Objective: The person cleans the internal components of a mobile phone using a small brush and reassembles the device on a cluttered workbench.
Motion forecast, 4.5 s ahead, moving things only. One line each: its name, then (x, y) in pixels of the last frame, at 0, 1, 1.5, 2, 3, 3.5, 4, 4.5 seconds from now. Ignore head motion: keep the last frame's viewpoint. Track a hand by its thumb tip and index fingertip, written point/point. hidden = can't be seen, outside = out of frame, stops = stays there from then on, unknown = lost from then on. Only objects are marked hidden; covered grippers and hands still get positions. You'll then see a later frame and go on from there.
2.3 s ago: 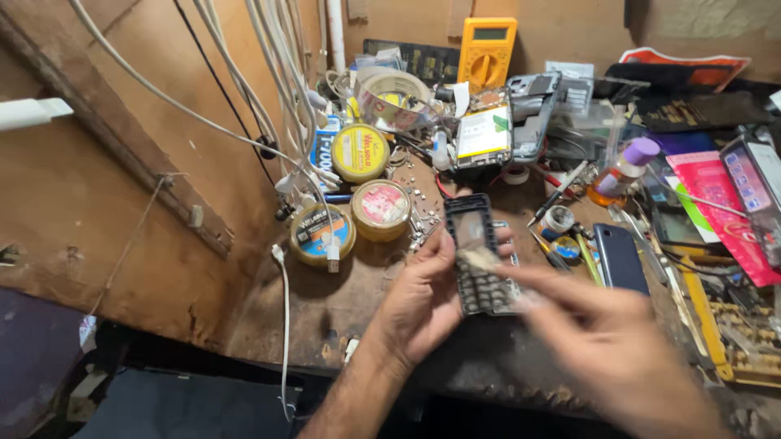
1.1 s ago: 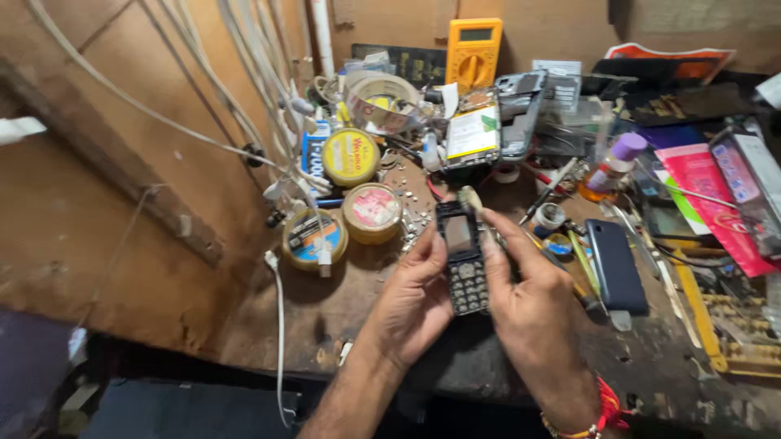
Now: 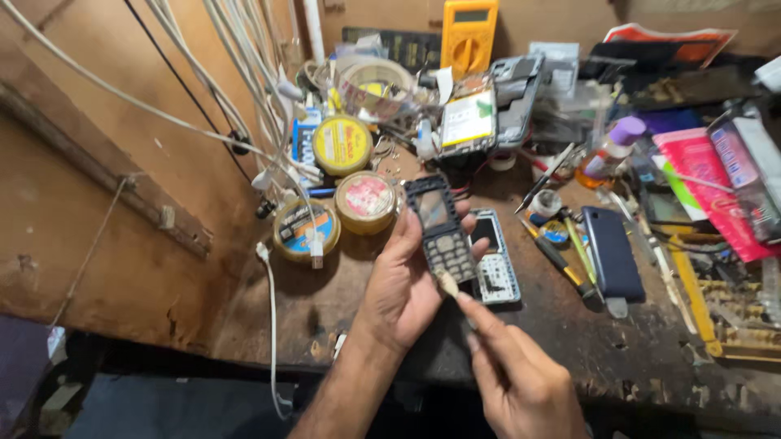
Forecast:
black phone front housing with keypad: (441, 232) (442, 231) (442, 239) (440, 244) (437, 235) (434, 235) (429, 243) (437, 242)
white and green toothbrush: (470, 323) (491, 311) (481, 294) (481, 302) (494, 316) (470, 323) (455, 310) (450, 290)
left hand: (409, 215)/(441, 196) (408, 211)/(451, 193) (410, 219)/(445, 203) (410, 224)/(447, 208) (402, 218)/(430, 198) (396, 221)/(425, 196) (399, 219)/(435, 195) (405, 224)/(436, 201)
right hand: (476, 334)/(470, 293) (500, 337)/(496, 299) (483, 303)/(483, 257) (483, 314)/(478, 270) (494, 328)/(498, 279) (472, 333)/(465, 282) (452, 318)/(448, 264) (465, 294)/(459, 241)

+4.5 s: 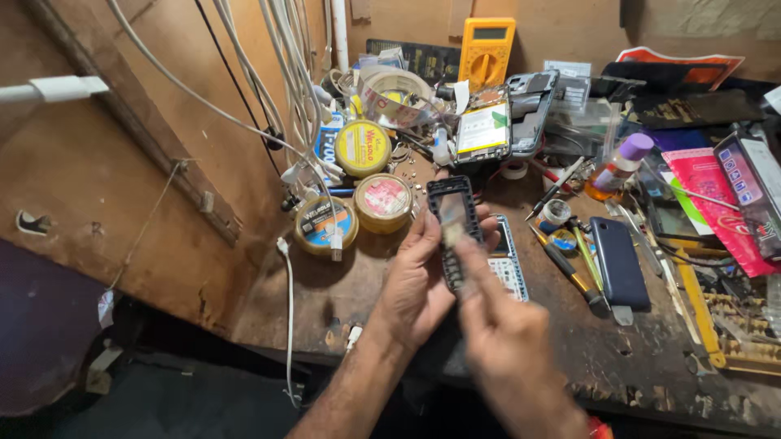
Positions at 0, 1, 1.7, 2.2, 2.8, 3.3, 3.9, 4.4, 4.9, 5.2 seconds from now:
black phone front housing with keypad: (455, 232) (455, 221) (480, 239) (483, 251) (495, 257) (520, 299) (526, 280) (502, 265) (492, 237) (492, 240)
white and green toothbrush: (466, 278) (470, 250) (555, 270) (517, 285) (610, 238) (556, 124) (588, 142) (537, 197) (575, 239) (560, 263)
left hand: (425, 214)/(455, 192) (434, 220)/(457, 203) (478, 246)/(458, 195) (479, 258)/(464, 198) (487, 264)/(473, 201) (504, 285)/(508, 224) (512, 285)/(518, 229) (500, 265)/(494, 209) (477, 244)/(474, 194) (479, 245)/(476, 200)
right hand: (481, 282)/(477, 232) (471, 250)/(471, 204) (550, 288)/(553, 251) (520, 287)/(525, 243) (594, 249)/(618, 222) (508, 152)/(560, 116) (558, 159)/(590, 147) (515, 198)/(551, 169) (559, 241)/(581, 236) (534, 264)/(531, 268)

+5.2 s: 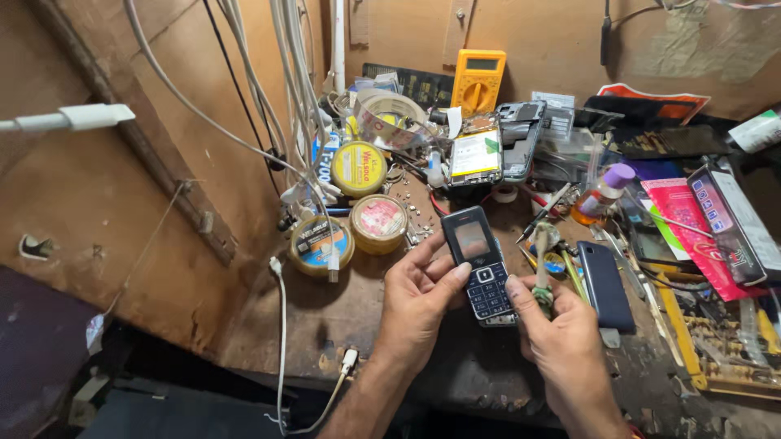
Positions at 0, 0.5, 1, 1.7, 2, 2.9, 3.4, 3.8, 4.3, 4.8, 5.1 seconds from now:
black phone front housing with keypad: (478, 263) (478, 281) (485, 264) (465, 249) (457, 247) (438, 241) (424, 256) (424, 256) (420, 247) (432, 250) (432, 244)
white and green toothbrush: (542, 285) (547, 300) (552, 287) (545, 278) (567, 285) (577, 292) (543, 304) (476, 311) (437, 298) (441, 305) (427, 280)
left hand: (467, 269)/(463, 225) (417, 239)/(442, 255) (474, 272)/(470, 238) (457, 260)/(462, 255) (446, 255)/(451, 253) (425, 250)/(429, 240) (398, 234)/(447, 218) (390, 239)/(434, 223) (393, 240)/(436, 231) (400, 233)/(438, 230) (399, 233)/(436, 232)
right hand: (518, 287)/(515, 291) (517, 304)/(513, 309) (523, 285)/(519, 290) (554, 274)/(533, 270) (542, 300)/(539, 284) (555, 296)/(561, 280) (539, 316)/(545, 276) (466, 333)/(453, 285) (447, 327)/(435, 283) (443, 316)/(433, 272) (438, 310)/(429, 270)

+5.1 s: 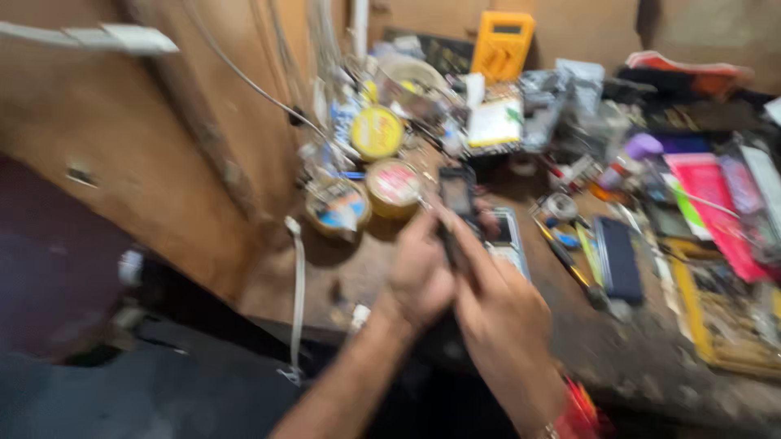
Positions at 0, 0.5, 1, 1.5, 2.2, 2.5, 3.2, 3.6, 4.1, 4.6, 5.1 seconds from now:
black phone front housing with keypad: (459, 215) (464, 237) (446, 225) (447, 229) (453, 229) (451, 230) (463, 230) (467, 227) (479, 232) (484, 228) (485, 226)
white and green toothbrush: (451, 250) (476, 336) (455, 310) (479, 259) (543, 276) (494, 284) (503, 234) (512, 248) (533, 274) (540, 250) (557, 278)
left hand: (425, 201)/(464, 203) (431, 208)/(469, 207) (420, 212)/(462, 204) (419, 215)/(456, 203) (424, 212)/(458, 197) (426, 211)/(462, 196) (442, 212)/(467, 198) (447, 209)/(469, 189) (457, 208)/(477, 186) (463, 207)/(482, 187) (463, 204)/(482, 174)
right hand: (460, 281)/(454, 239) (463, 315)/(456, 270) (453, 326)/(446, 279) (479, 264)/(477, 222) (532, 280)/(534, 233) (486, 286)/(480, 243) (493, 235)/(491, 193) (492, 247)/(494, 204) (512, 280)/(513, 240) (516, 254)/(520, 213) (527, 288)/(529, 244)

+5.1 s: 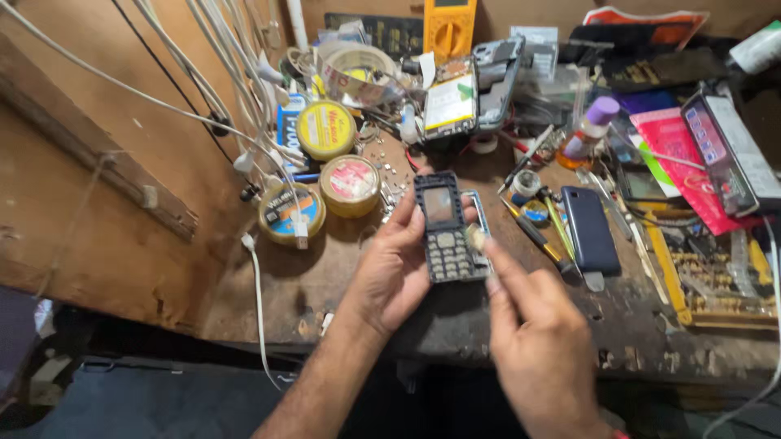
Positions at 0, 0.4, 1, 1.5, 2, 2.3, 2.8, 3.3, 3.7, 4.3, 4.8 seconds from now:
black phone front housing with keypad: (445, 227) (444, 253) (439, 252) (440, 238) (452, 238) (506, 250) (571, 251) (506, 267) (483, 259) (466, 251) (464, 249)
white and green toothbrush: (494, 280) (465, 221) (458, 187) (502, 291) (562, 267) (559, 283) stops
light blue phone body with circuit board: (478, 226) (478, 226) (478, 226) (478, 226) (478, 226) (478, 226) (478, 226) (478, 226) (467, 258) (460, 253) (459, 250)
left hand: (420, 209)/(436, 175) (427, 220)/(435, 179) (418, 215)/(435, 188) (408, 212)/(424, 196) (425, 203)/(427, 198) (480, 208)/(484, 190) (501, 308)/(466, 178) (483, 227)/(469, 226) (467, 224)/(475, 234) (403, 209)/(421, 211) (393, 207)/(413, 200)
right hand: (491, 285)/(487, 240) (459, 220)/(456, 178) (455, 188)/(460, 149) (488, 313)/(478, 273) (550, 272)/(559, 240) (507, 278)/(515, 257) (585, 276)/(545, 276) (496, 294)/(512, 236) (473, 292)/(504, 253) (451, 270)/(488, 242) (451, 269)/(487, 242)

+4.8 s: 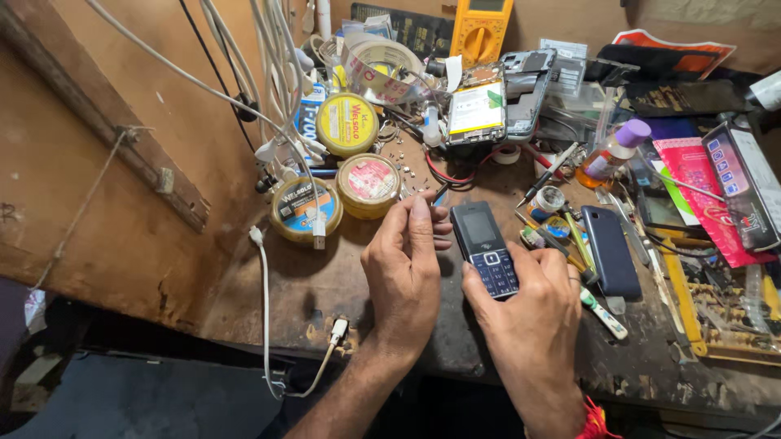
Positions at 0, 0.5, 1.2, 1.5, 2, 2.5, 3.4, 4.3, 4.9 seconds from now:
black phone front housing with keypad: (484, 250) (490, 252) (488, 259) (486, 251) (480, 234) (492, 227) (475, 237) (481, 232) (480, 249)
light blue phone body with circuit board: (482, 252) (488, 255) (489, 262) (488, 255) (484, 236) (498, 226) (483, 236) (489, 231) (486, 248)
left hand: (420, 202)/(437, 196) (446, 216)/(442, 199) (478, 227)/(479, 207) (470, 220)/(471, 197) (452, 202)/(454, 182) (451, 186)/(467, 181) (461, 197)/(465, 174) (489, 232)/(469, 173) (471, 261)/(471, 216)
right hand: (470, 271)/(508, 245) (472, 269)/(512, 248) (503, 213)/(494, 212) (509, 228)/(498, 225) (510, 275)/(508, 254) (514, 271)/(527, 247) (505, 268)/(498, 253) (497, 269)/(502, 268) (526, 248)/(515, 238)

